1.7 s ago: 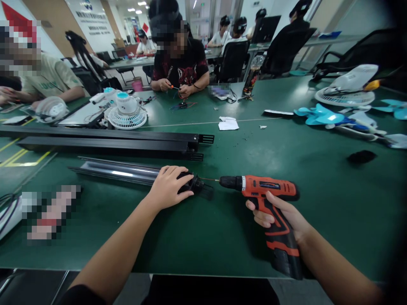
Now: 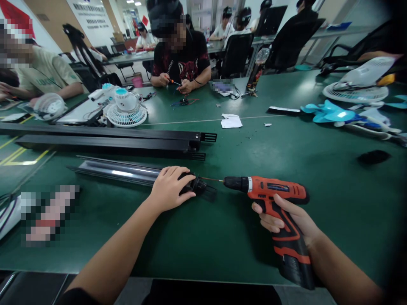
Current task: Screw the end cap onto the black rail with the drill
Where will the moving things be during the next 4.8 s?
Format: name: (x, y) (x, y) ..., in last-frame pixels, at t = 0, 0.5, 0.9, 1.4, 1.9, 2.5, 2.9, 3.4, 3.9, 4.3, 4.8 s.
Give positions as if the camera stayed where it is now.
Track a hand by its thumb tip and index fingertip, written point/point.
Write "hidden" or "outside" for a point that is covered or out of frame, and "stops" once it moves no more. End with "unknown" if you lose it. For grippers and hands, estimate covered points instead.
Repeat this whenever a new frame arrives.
short black rail with end cap: (142, 175) (141, 174) (142, 174) (142, 176) (142, 176) (141, 177) (136, 175) (135, 165) stops
left hand: (194, 192)/(194, 178) (194, 191)/(194, 178) (195, 192)/(195, 178) (202, 192)/(199, 178) (202, 191)/(198, 178) (184, 186)/(179, 189) (183, 180)/(177, 185) (187, 165)/(179, 173) (191, 163)/(187, 168) (190, 164)/(186, 169) (190, 180)/(189, 165)
right hand: (271, 195)/(259, 210) (269, 195)/(258, 208) (268, 194)/(258, 208) (268, 193)/(256, 209) (273, 192)/(260, 205) (275, 191)/(261, 202) (273, 190)/(261, 201) (274, 188)/(261, 200) (274, 188)/(260, 200) (277, 191)/(264, 200) (276, 196)/(259, 207)

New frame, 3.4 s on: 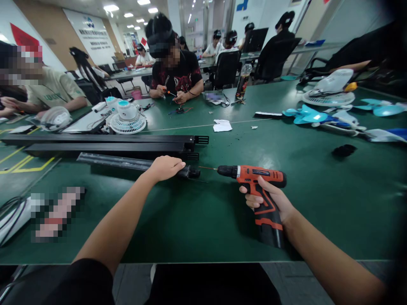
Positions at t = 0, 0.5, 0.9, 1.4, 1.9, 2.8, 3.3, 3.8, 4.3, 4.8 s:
short black rail with end cap: (137, 164) (139, 165) (138, 167) (138, 167) (138, 167) (133, 170) stops
left hand: (183, 163)/(177, 171) (187, 161)/(183, 168) (186, 162)/(183, 167) (186, 175)/(185, 163) (182, 172)/(179, 163) (182, 172)/(178, 164) (182, 172)/(178, 165) (182, 173)/(178, 164) (180, 172)/(174, 163) (180, 172)/(175, 161)
right hand: (256, 177)/(247, 189) (256, 177)/(246, 189) (258, 179)/(249, 188) (256, 182)/(244, 194) (256, 182)/(242, 197) (255, 181)/(243, 191) (256, 175)/(244, 180) (253, 180)/(243, 191) stops

